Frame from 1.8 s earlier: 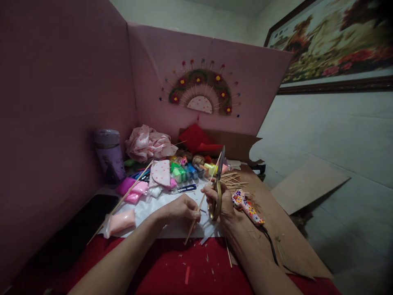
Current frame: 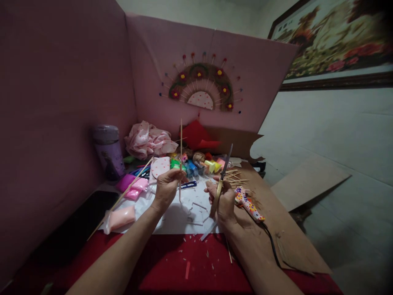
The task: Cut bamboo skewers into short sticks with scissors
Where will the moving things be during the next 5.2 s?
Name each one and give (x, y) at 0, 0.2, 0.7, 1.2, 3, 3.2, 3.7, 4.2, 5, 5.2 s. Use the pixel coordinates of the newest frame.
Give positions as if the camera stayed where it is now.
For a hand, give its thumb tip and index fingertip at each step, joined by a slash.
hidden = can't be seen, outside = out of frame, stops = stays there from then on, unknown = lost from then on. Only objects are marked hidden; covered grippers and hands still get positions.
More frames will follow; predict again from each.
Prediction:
gold-handled scissors: (220, 184) (218, 184) (203, 185) (200, 188) stops
bamboo skewer: (181, 162) (179, 160) (176, 164) (184, 165) hidden (183, 173) stops
right hand: (208, 181)/(214, 178) (205, 182)/(212, 178) (196, 190)/(194, 180) (193, 197)/(192, 190) (189, 201)/(191, 186) stops

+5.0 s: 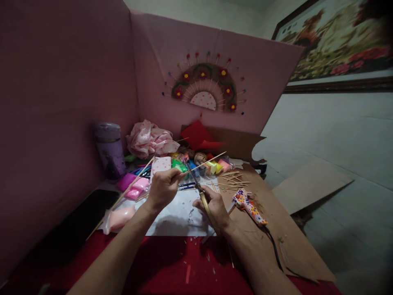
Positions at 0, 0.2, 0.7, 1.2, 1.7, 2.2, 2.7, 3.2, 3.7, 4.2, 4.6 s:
gold-handled scissors: (200, 191) (200, 191) (200, 193) (200, 191) (198, 191) (199, 192) (199, 190) (188, 191) (182, 209) stops
bamboo skewer: (185, 173) (185, 173) (186, 175) (186, 173) (186, 175) (187, 175) (186, 174) (163, 158) (178, 167) (185, 174) (190, 187)
left hand: (183, 175)/(181, 182) (184, 175)/(182, 182) (186, 177)/(181, 186) (186, 176)/(184, 182) (188, 176)/(181, 186) (188, 175)/(181, 186) (186, 174)/(179, 185) (164, 162)/(165, 168) (177, 170)/(177, 177) (187, 177)/(184, 184) (196, 188)/(189, 191)
right hand: (191, 202)/(194, 190) (190, 202)/(193, 189) (189, 204)/(193, 189) (190, 202)/(193, 190) (189, 205)/(194, 190) (190, 205)/(193, 193) (190, 203)/(194, 186) (191, 205)/(193, 187) (189, 212)/(180, 196) (188, 208)/(182, 202) (209, 189)/(207, 177)

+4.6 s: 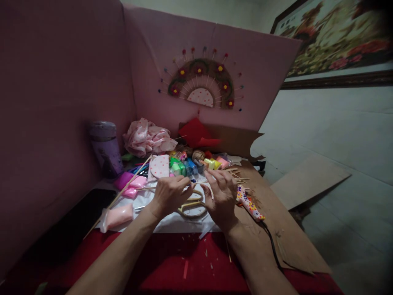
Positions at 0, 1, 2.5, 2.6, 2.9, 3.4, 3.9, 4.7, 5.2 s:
bamboo skewer: (187, 184) (188, 186) (168, 187) (169, 186) (169, 180) (183, 182) (187, 189) (186, 197) (185, 189)
left hand: (193, 185)/(187, 188) (194, 185)/(186, 189) (186, 183)/(185, 186) (186, 183)/(186, 186) (187, 177)/(187, 181) (180, 167)/(180, 171) (184, 169)/(181, 177) (186, 172)/(184, 178) (179, 168)/(178, 174)
right hand: (206, 185)/(203, 174) (203, 187)/(201, 184) (218, 180)/(213, 174) (221, 179)/(216, 174) (209, 183)/(206, 181) (195, 190)/(190, 191) (191, 194)/(190, 204) (213, 196)/(208, 189) (223, 172)/(222, 178)

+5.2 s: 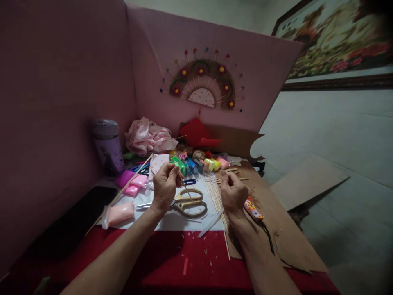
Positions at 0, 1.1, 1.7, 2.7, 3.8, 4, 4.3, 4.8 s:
bamboo skewer: (185, 188) (194, 185) (203, 184) stops
bamboo skewer: (120, 193) (120, 193) (120, 193) (120, 193) (122, 192) (123, 191) (130, 191) (154, 180)
left hand: (180, 166)/(179, 173) (186, 182)/(188, 184) (192, 189)/(193, 192) (165, 174)/(162, 165) (148, 171)/(147, 169) (144, 172)/(145, 172) (149, 171)/(151, 172) (166, 173)/(168, 173)
right hand: (224, 171)/(222, 177) (201, 184)/(200, 188) (198, 188)/(195, 193) (197, 190)/(194, 194) stops

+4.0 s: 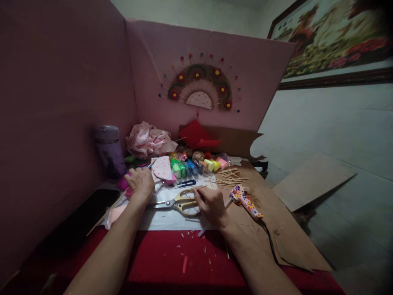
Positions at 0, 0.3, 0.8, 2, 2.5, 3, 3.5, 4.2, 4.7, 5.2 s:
bamboo skewer: (201, 187) (201, 187) (201, 187) (201, 187) (205, 180) (204, 179) (200, 180) (194, 177) stops
bamboo skewer: (125, 193) (131, 193) (153, 181) (169, 172) (181, 168) (186, 166) (195, 166) (193, 164) stops
left hand: (145, 174)/(146, 174) (150, 172)/(151, 174) (165, 175)/(167, 175) (169, 173)/(172, 176) (186, 177)/(187, 180) (190, 181)/(190, 184) (192, 185)/(193, 187) (191, 185)/(192, 188) (192, 183)/(194, 184) (192, 183)/(194, 184)

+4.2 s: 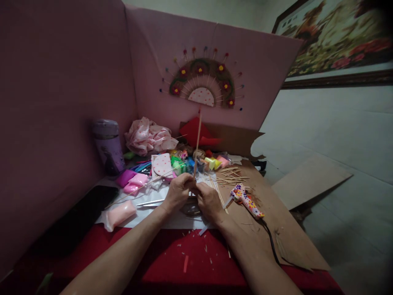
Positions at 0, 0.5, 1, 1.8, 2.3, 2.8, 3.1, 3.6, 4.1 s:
left hand: (192, 183)/(193, 186) (194, 181)/(195, 183) (193, 181)/(196, 182) (194, 182)/(195, 184) (196, 175)/(198, 175) (198, 176)/(199, 180) (198, 175)/(199, 180) stops
right hand: (195, 190)/(191, 191) (194, 190)/(191, 192) (193, 190)/(191, 191) (192, 189)/(191, 193) (192, 190)/(190, 194) (193, 189)/(192, 196) (192, 189)/(191, 195) (195, 187)/(192, 190) (195, 200)/(191, 202)

